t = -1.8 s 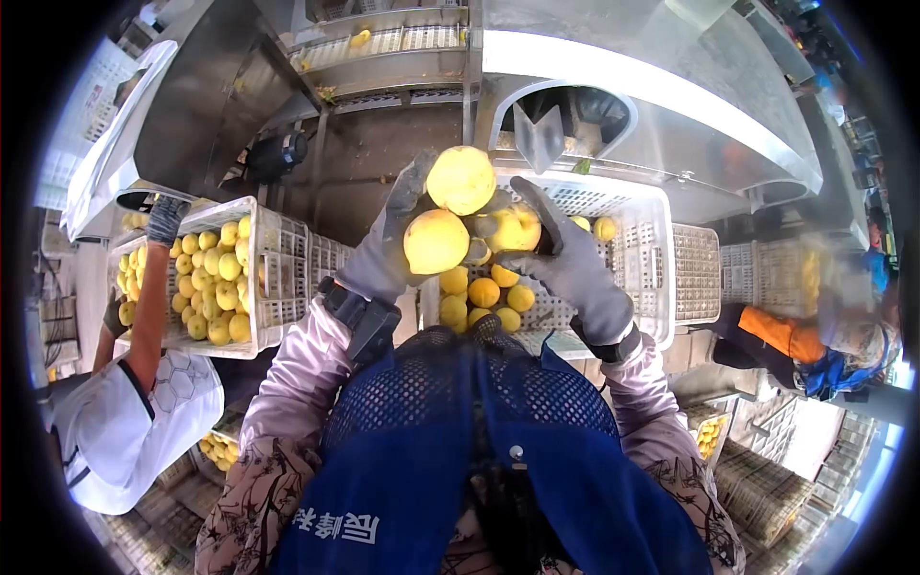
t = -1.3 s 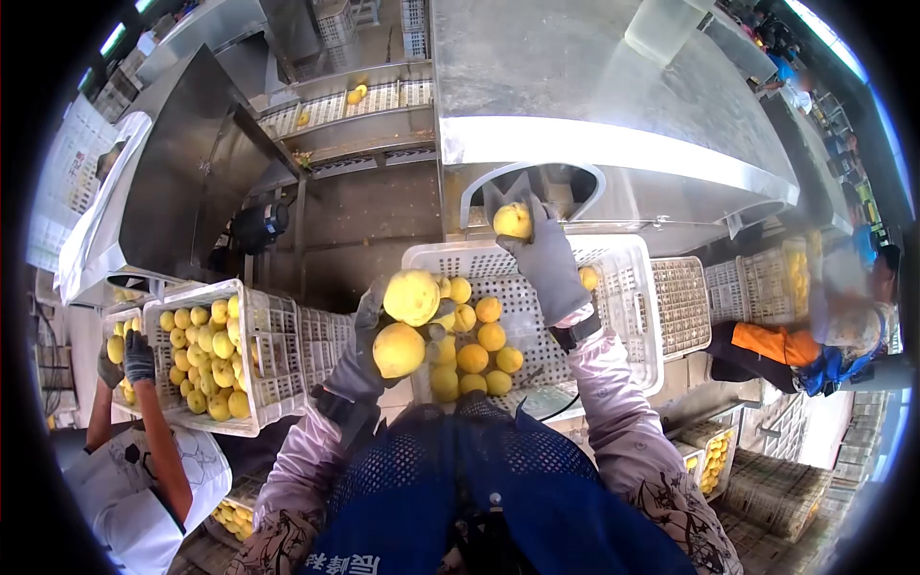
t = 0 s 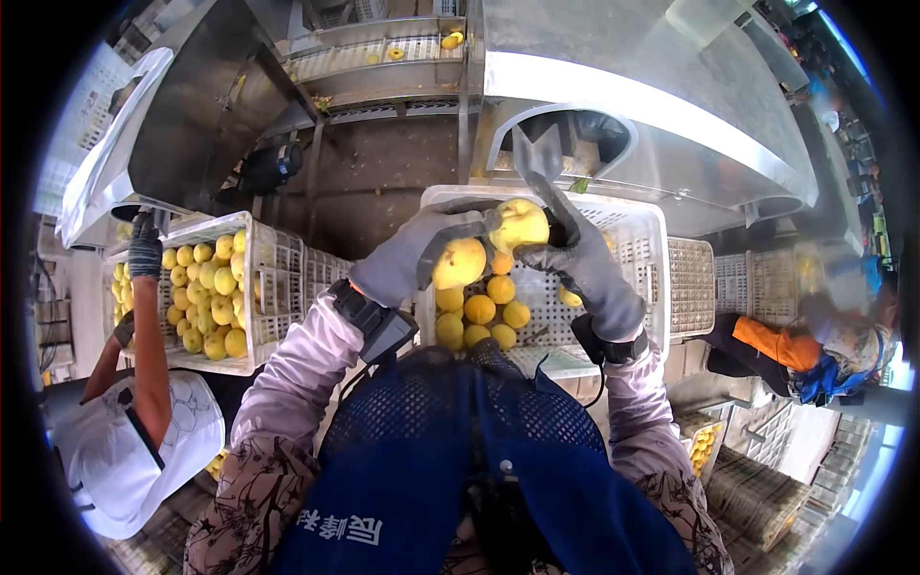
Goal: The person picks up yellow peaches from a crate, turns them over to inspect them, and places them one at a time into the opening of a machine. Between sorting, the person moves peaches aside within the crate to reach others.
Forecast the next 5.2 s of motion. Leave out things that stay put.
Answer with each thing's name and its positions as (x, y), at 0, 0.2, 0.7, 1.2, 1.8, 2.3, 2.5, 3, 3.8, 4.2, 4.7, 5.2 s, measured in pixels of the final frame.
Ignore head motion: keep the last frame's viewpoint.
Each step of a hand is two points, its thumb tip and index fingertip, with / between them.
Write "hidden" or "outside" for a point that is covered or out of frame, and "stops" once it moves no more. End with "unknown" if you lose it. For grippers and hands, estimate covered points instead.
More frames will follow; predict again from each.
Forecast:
pale yellow peach: (519, 226) (528, 205) (541, 164) hidden hidden hidden hidden hidden hidden hidden hidden hidden
yellow peach with blemish: (459, 263) (474, 227) (434, 270) (464, 218) (503, 213) (544, 180) (538, 159) hidden hidden hidden hidden hidden
yellow peach: hidden hidden hidden hidden hidden hidden hidden hidden (524, 270) (586, 256) (582, 256) (530, 215)
yellow peach: hidden hidden hidden hidden hidden hidden hidden hidden (524, 236) (549, 257) (519, 250) (472, 242)
yellow peach: hidden hidden hidden hidden hidden hidden hidden hidden (516, 250) (521, 280) (484, 300) (434, 301)
left hand: (485, 220)/(503, 212) (496, 186)/(512, 179) (450, 267)/(466, 224) (460, 194)/(477, 194) (480, 190)/(505, 202) (496, 187)/(516, 190) (470, 218)/(485, 230) (482, 247)/(456, 215) (533, 239)/(522, 232) (543, 241)/(547, 254) (487, 234)/(528, 246) (433, 239)/(482, 234)
right hand: (519, 244)/(531, 185) (520, 234)/(535, 172) (518, 171)/(562, 147) (508, 189)/(540, 146) (504, 241)/(529, 186) (519, 194)/(560, 158) (525, 170)/(557, 139) (537, 237)/(554, 208) (524, 267)/(520, 249) (590, 263)/(572, 235) (590, 276)/(584, 223) (529, 281)/(554, 189)

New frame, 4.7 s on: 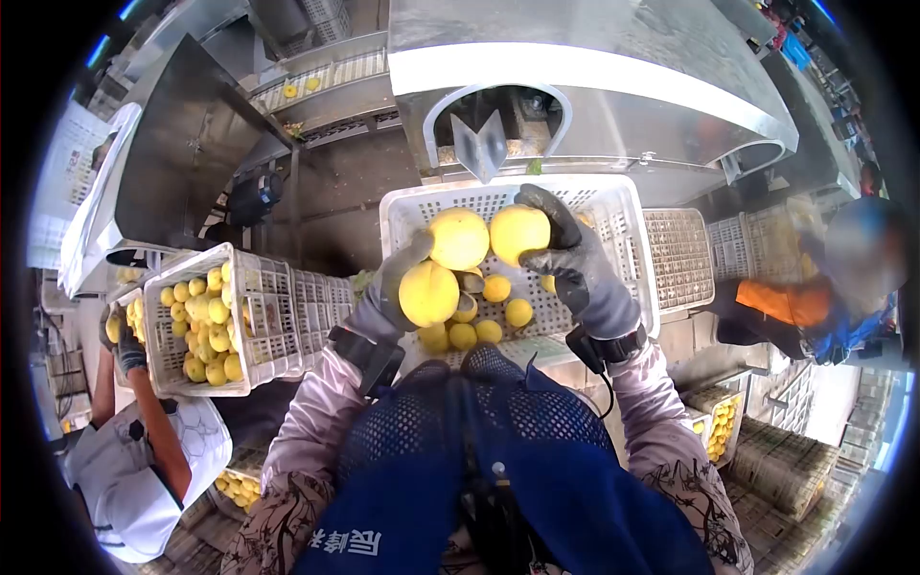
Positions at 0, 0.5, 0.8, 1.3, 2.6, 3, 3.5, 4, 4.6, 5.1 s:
yellow peach: (519, 234) (447, 201) (464, 229) (455, 225) hidden hidden hidden hidden hidden hidden
yellow peach: (457, 239) (402, 238) (431, 247) (415, 246) (397, 216) (453, 213) (483, 154) hidden hidden hidden
yellow peach: (428, 293) (374, 299) (395, 293) (389, 294) (372, 273) (403, 281) (409, 248) (383, 264) (445, 213) (479, 134)
left hand: (418, 228)/(469, 234) (359, 240)/(417, 229) (388, 253)/(438, 244) (378, 251)/(415, 235) (373, 212)/(406, 203) (422, 230)/(427, 187) (415, 197)/(425, 193) (385, 246)/(398, 221) (414, 205)/(439, 200) (421, 243)/(445, 251)
right hand: (528, 252)/(520, 201) (455, 266)/(472, 171) (476, 218)/(456, 221) (457, 252)/(441, 207) (411, 238)/(432, 168) (460, 232)/(446, 194) (454, 173)/(500, 134) (458, 118)/(484, 98) (427, 233)/(456, 186) (464, 142)/(493, 111)

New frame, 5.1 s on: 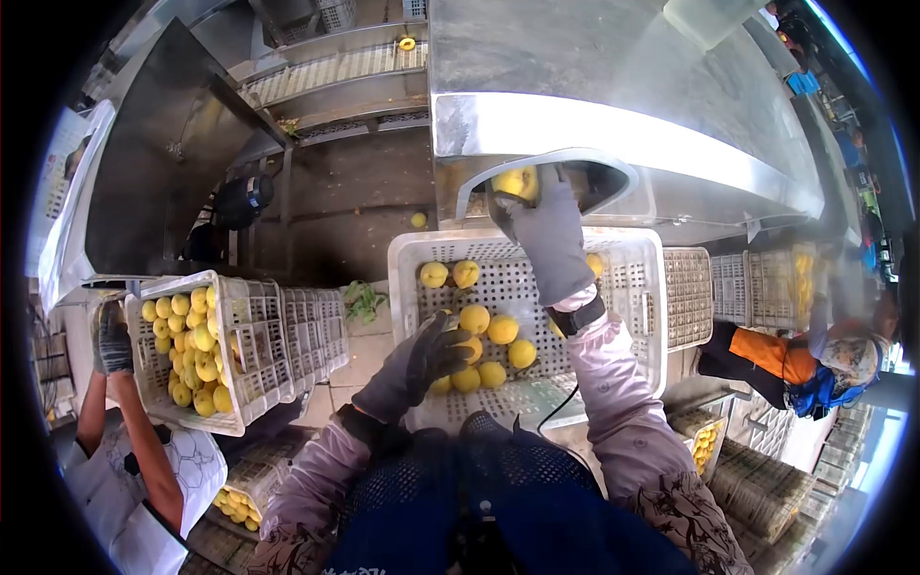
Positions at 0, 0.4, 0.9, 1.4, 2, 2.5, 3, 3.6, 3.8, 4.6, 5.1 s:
yellow peach: (592, 266) (592, 266) (548, 301) (568, 345) (610, 297) (566, 361) (526, 221) hidden hidden hidden hidden
golden yellow peach: (556, 325) (556, 325) (569, 340) (581, 355) (610, 351) (518, 390) (436, 385) (400, 358) (436, 357) (521, 263) hidden
greenish-yellow peach: (563, 271) (563, 271) (532, 271) (560, 366) (562, 371) (484, 432) (410, 424) (386, 407) (412, 398) (451, 335) (413, 349)
left hand: (439, 310)/(461, 309) (495, 318)/(485, 291) (538, 298)/(535, 265) (573, 367)/(572, 362) (571, 353)/(583, 350) (470, 370)/(513, 334) (403, 356)/(445, 323) (367, 337)/(406, 310) (394, 312)/(441, 299) (465, 296)/(483, 266) (398, 289)/(424, 285)
right hand: (497, 193)/(533, 157) (573, 284)/(589, 263) (551, 303)/(555, 277) (568, 343)/(559, 334) (641, 286)/(603, 282) (564, 404)/(565, 321) (498, 243)/(539, 199) (504, 200)/(541, 162) (443, 351)/(463, 262) (491, 268)/(529, 209) (517, 155)/(534, 147)

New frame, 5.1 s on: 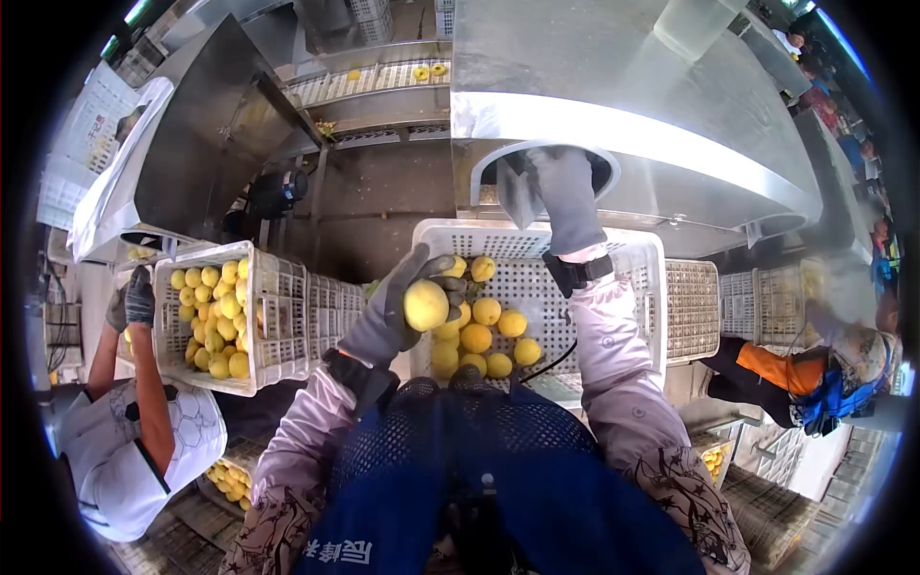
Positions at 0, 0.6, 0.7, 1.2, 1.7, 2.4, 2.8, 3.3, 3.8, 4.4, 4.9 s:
greenish-yellow peach: (425, 305) (479, 277) (487, 277) (524, 190) hidden hidden hidden hidden hidden hidden hidden
golden yellow peach: (599, 360) (599, 360) (599, 360) (599, 360) (599, 360) (576, 342) (558, 284) (535, 293) (490, 346) (506, 302) (521, 194)
large yellow peach: (512, 323) (512, 323) (512, 323) (512, 323) (512, 323) (533, 309) (515, 271) (464, 283) (452, 254) (429, 248) (423, 273)
large golden peach: (486, 310) (486, 310) (486, 310) (486, 310) (486, 310) (509, 331) (497, 319) (444, 345) (443, 310) (423, 305) (412, 330)
left hand: (417, 255)/(440, 259) (461, 259)/(482, 248) (463, 277)/(480, 244) (435, 261)/(460, 282) (490, 317)/(486, 293) (541, 317)/(537, 300) (501, 260)/(518, 266) (419, 259)/(477, 256) (412, 236)/(475, 244) (386, 240)/(452, 248) (373, 255)/(439, 266)
right hand: (522, 149)/(538, 145) (472, 307)/(493, 231) (476, 307)/(496, 233) (505, 198)/(536, 171) (548, 289)/(567, 270) (574, 334)/(575, 336) (583, 274)/(546, 276) (526, 320)/(548, 239) (491, 357)/(484, 312) (501, 321)/(499, 270) (502, 208)/(542, 170)

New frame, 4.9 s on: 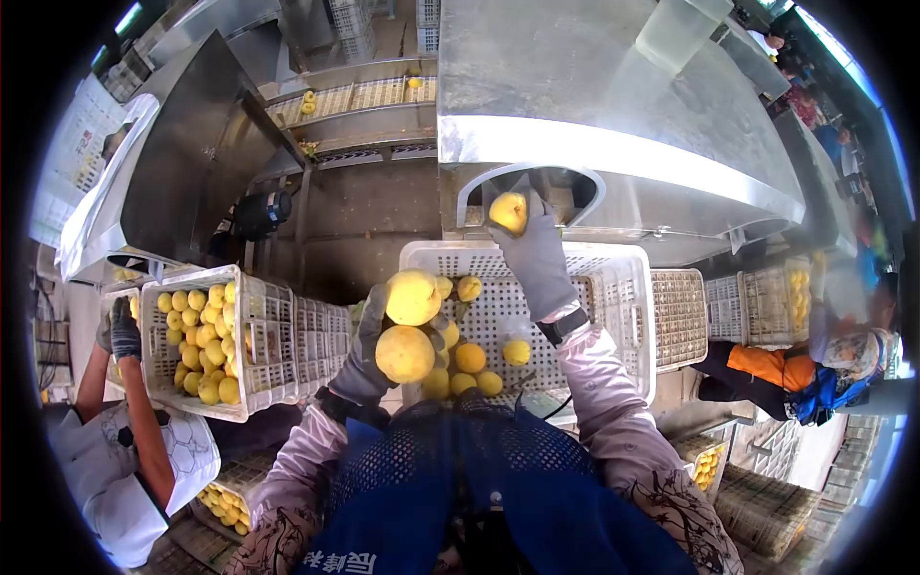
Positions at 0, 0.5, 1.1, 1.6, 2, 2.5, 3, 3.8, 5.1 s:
large yellow peach: (413, 298) (430, 277) (481, 295) (511, 213) hidden hidden hidden hidden hidden
large golden peach: (404, 354) (419, 329) (444, 363) (434, 344) (428, 322) (459, 292) (491, 275) hidden hidden
yellow peach: (516, 352) (516, 352) (516, 352) (516, 352) (516, 352) (516, 352) (516, 352) (516, 352) (510, 260)
yellow peach with dark spot: (469, 289) (469, 289) (469, 289) (469, 289) (469, 289) (469, 289) (469, 289) (469, 289) (447, 294)
yellow peach with brown streak: (440, 287) (440, 287) (440, 287) (440, 287) (440, 287) (440, 287) (440, 287) (440, 287) (435, 267)
left hand: (362, 281)/(428, 289) (403, 269)/(442, 262) (467, 323)/(468, 260) (452, 305)/(444, 260) (438, 320)/(429, 267) (439, 251)/(463, 261) (458, 261)/(469, 249) (462, 316)/(458, 288) (400, 245)/(446, 248)
right hand: (489, 229)/(527, 189) (487, 223)/(508, 185) (495, 320)/(479, 265) (494, 229)/(528, 191) (492, 179)/(520, 169) (464, 323)/(481, 253) (483, 304)/(502, 236) (502, 178)/(528, 168) (496, 281)/(523, 231)

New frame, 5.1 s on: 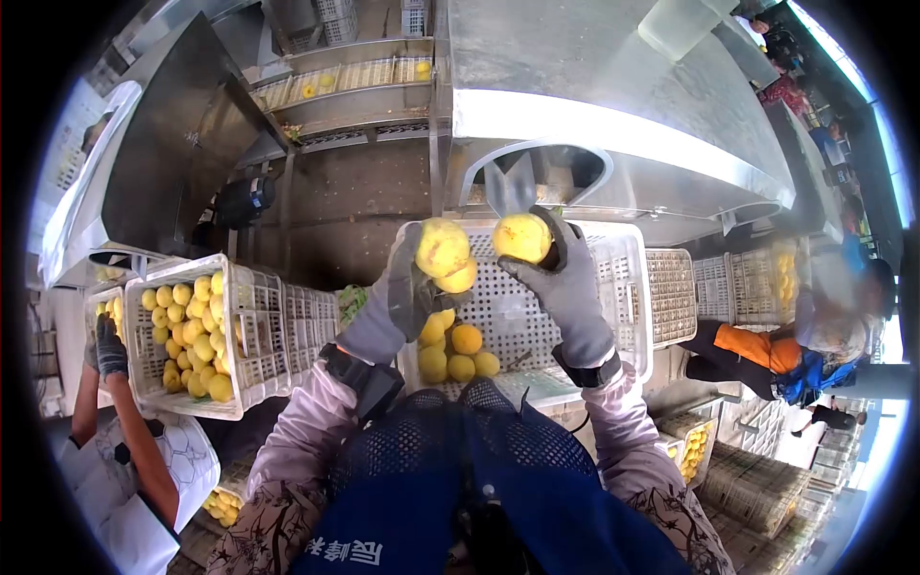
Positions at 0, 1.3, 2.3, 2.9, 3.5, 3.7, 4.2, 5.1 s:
yellow peach with dark spot: (456, 275) (484, 276) (525, 212) hidden hidden hidden hidden hidden
yellow peach with brown streak: (441, 247) (442, 239) (458, 212) (403, 277) (483, 256) (483, 263) (510, 239) (515, 190)
left hand: (407, 224)/(451, 227) (403, 232)/(469, 227) (428, 188)/(470, 195) (378, 253)/(416, 255) (458, 266)/(462, 238) (467, 249)/(472, 247) (489, 250)/(497, 206) (457, 296)/(454, 270)
right hand: (505, 260)/(531, 210) (485, 307)/(476, 239) (506, 229)/(531, 192) (501, 149)/(526, 139) (486, 283)/(486, 244) (490, 291)/(498, 225) (540, 249)/(515, 214) (489, 193)/(531, 168)

